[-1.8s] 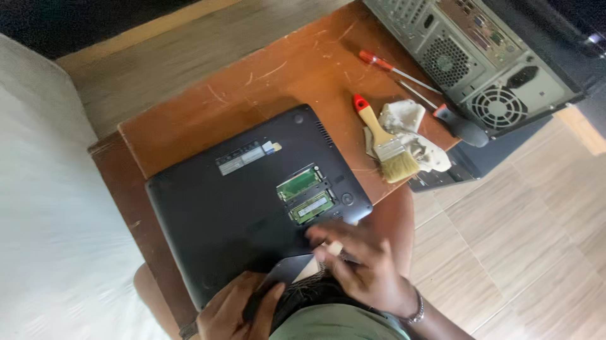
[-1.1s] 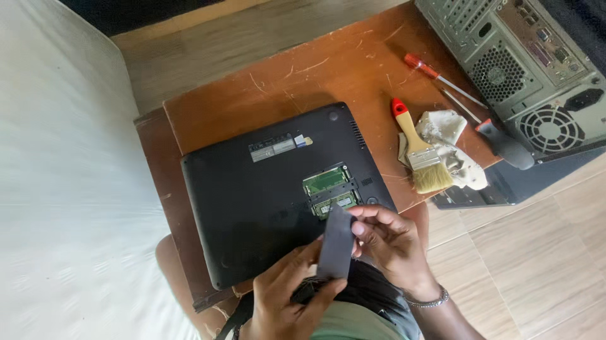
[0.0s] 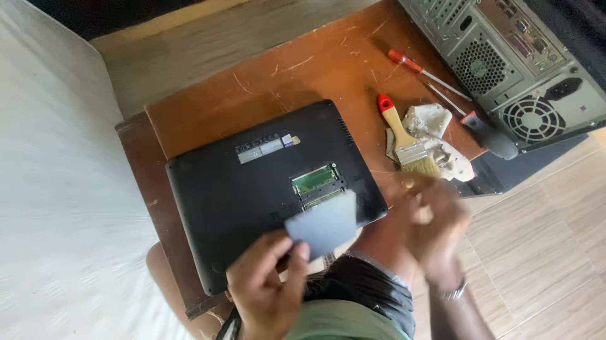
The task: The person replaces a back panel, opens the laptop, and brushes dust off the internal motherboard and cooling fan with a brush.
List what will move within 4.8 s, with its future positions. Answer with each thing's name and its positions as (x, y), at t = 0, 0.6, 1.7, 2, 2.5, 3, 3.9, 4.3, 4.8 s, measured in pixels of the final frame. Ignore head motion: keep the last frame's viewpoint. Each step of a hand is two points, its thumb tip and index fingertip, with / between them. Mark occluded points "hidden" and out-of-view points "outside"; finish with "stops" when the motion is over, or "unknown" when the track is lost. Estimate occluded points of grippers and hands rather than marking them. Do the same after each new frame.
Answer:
small black RAM cover panel: (322, 227) (316, 235) (328, 266) (313, 257) (280, 253) (307, 245) (317, 240) (308, 245) (324, 206)
wooden paintbrush with red tip: (405, 140) (452, 154) (398, 278) (357, 286) (431, 142) stops
left hand: (300, 244)/(305, 244) (302, 245)/(317, 215) (276, 268)/(333, 209) (265, 259)/(320, 209) (250, 282)/(247, 206) (320, 298)/(277, 213) (311, 252)/(283, 212) (307, 273)/(281, 225) (327, 234)/(300, 185)
right hand: (416, 189)/(412, 212) (417, 193)/(429, 168) (363, 257)/(383, 270) (384, 215)/(344, 211) (427, 130)/(423, 103) (366, 244)/(350, 224) (350, 261)/(350, 242) (344, 259)/(342, 240) (351, 223)/(353, 197)

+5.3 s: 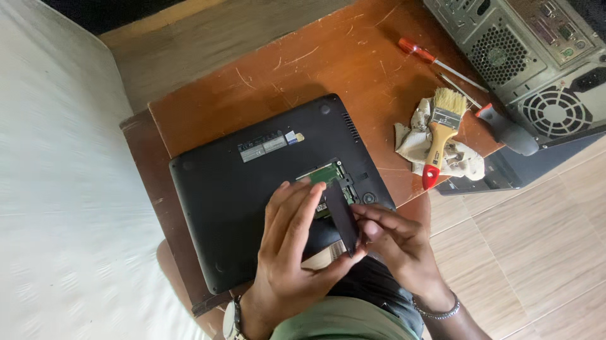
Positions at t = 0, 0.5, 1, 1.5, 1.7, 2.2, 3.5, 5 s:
small black RAM cover panel: (342, 216) (344, 241) (345, 255) (321, 262) (343, 199) (313, 202) (304, 193) (332, 202)
left hand: (359, 243)/(320, 189) (366, 259)/(340, 207) (366, 293)/(318, 226) (335, 302)/(292, 225) (313, 269)/(288, 202) (296, 272)/(276, 207) (302, 267)/(295, 209) (308, 259)/(283, 215)
right hand: (368, 227)/(353, 209) (371, 251)/(343, 268) (387, 257)/(354, 214) (343, 297)/(335, 228) (356, 235)/(349, 182) (328, 235)/(319, 200) (321, 221)/(309, 193) (353, 192)/(350, 181)

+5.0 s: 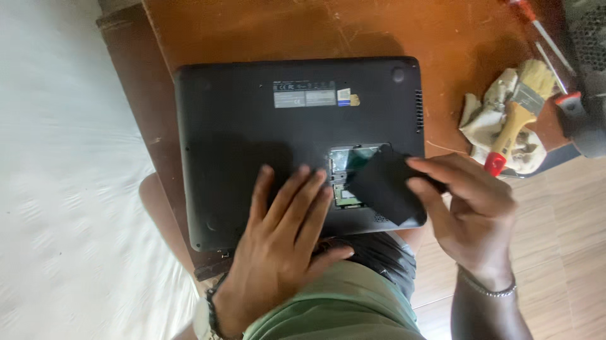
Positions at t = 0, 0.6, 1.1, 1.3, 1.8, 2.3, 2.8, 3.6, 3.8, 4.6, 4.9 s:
small black RAM cover panel: (388, 184) (370, 270) (376, 180) (368, 178) (365, 174) (366, 169) (370, 172) (370, 173) (370, 173) (372, 178) (373, 172)
left hand: (356, 250)/(331, 193) (357, 257)/(371, 227) (350, 242)/(330, 175) (344, 233)/(335, 183) (346, 233)/(338, 186) (354, 247)/(344, 175) (346, 240)/(355, 174) (353, 238)/(362, 189) (348, 239)/(367, 199) (276, 259)/(258, 200) (281, 259)/(263, 210)
right hand: (414, 176)/(414, 163) (392, 260)/(387, 220) (409, 174)/(406, 144) (398, 175)/(397, 142) (387, 164)/(383, 140) (374, 188)/(388, 160) (370, 226)/(386, 192) (372, 233)/(382, 204) (368, 233)/(385, 206) (392, 230)/(434, 203) (400, 242)/(408, 232)

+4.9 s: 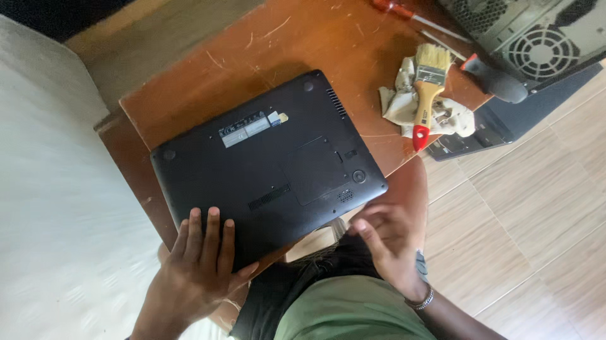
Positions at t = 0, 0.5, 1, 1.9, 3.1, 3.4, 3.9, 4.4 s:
silver and black ASUS laptop: (266, 172) (271, 171) (257, 150) (196, 137) (253, 142) (260, 124) (250, 132) (262, 130)
left hand: (257, 266)/(229, 227) (251, 273)/(227, 232) (104, 147)/(83, 125) outside (233, 276)/(273, 312) (281, 244)/(304, 256) (142, 203)/(132, 193) (204, 231)/(178, 233)
right hand: (358, 224)/(364, 214) (341, 213)/(334, 227) (332, 209)/(335, 225) (322, 232)/(330, 227) (363, 105)/(361, 99) (365, 59)/(350, 32) (320, 250)/(338, 255) (367, 212)/(379, 196)

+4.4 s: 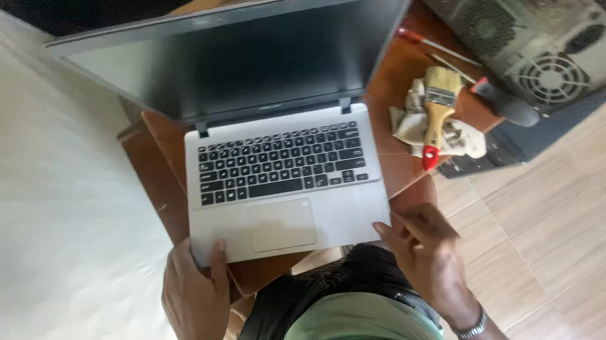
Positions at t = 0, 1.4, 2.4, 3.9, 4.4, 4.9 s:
left hand: (219, 242)/(194, 242) (226, 262)/(211, 236) (236, 264)/(215, 237) (224, 257)/(219, 239) (231, 261)/(218, 241) (226, 265)/(208, 240)
right hand: (379, 231)/(391, 216) (329, 250)/(322, 225) (263, 263)/(247, 234) (258, 256)/(241, 235) (255, 255)/(244, 236) (254, 253)/(243, 236)

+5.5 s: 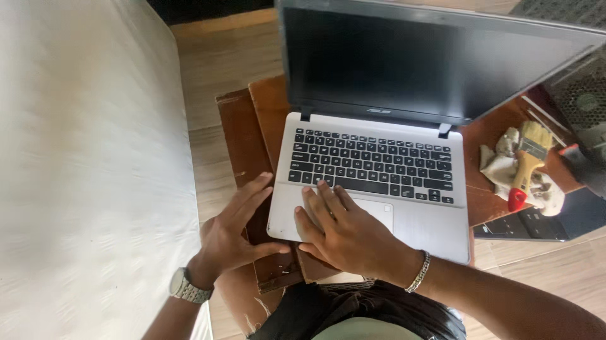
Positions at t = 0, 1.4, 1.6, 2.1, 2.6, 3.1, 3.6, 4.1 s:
wooden paintbrush with red tip: (527, 163) (527, 163) (527, 163) (527, 163) (527, 163) (527, 163) (565, 158) (382, 111)
left hand: (290, 251)/(270, 187) (298, 217)/(296, 159) (303, 200)/(294, 142) (283, 133)/(277, 102) (296, 129)/(307, 114) (297, 132)/(311, 123) (301, 137)/(303, 119) (297, 134)/(303, 120)
right hand: (298, 248)/(298, 211) (460, 225)/(466, 220) (463, 240)/(469, 225) (492, 231)/(506, 191) (514, 216)/(519, 177) (549, 221)/(538, 194) (589, 169)/(593, 155) (374, 136)/(374, 94)

